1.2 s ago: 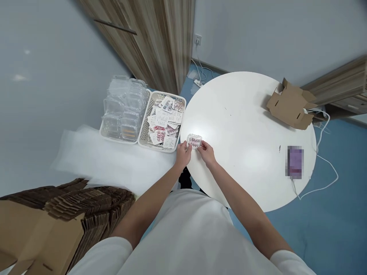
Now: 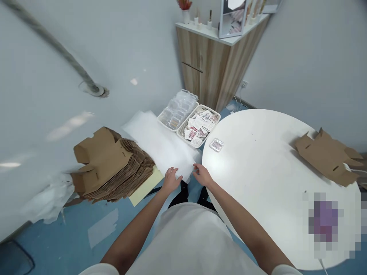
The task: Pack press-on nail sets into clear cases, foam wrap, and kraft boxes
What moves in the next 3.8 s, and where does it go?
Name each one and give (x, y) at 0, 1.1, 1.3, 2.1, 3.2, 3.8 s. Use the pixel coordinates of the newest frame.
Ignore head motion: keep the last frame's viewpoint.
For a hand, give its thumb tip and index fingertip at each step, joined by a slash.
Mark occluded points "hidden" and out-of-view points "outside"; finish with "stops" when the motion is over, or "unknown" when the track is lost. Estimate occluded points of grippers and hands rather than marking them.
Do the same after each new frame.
white foam wrap sheet: hidden (156, 144) (154, 145) (227, 180) (260, 186) (245, 167)
left hand: (182, 176)/(179, 170) (169, 166)/(167, 160) (169, 164)/(167, 157) (214, 174)/(211, 159) (239, 198)/(241, 185) (227, 172)/(225, 158)
right hand: (194, 173)/(193, 165) (175, 146)/(174, 144) (171, 143)/(170, 144) (251, 187)/(257, 179) (260, 207)/(266, 197) (249, 184)/(256, 177)

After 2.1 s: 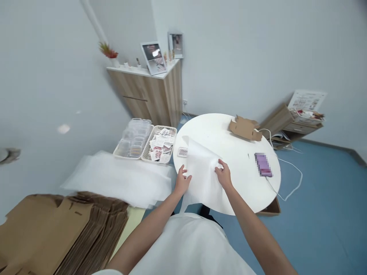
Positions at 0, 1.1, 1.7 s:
white foam wrap sheet: (202, 174) (225, 166) (210, 158)
left hand: (190, 176)/(183, 166) (217, 184)/(214, 173) (199, 169)/(193, 159)
right hand: (217, 169)/(219, 161) (232, 181)/(232, 172) (217, 169)/(219, 161)

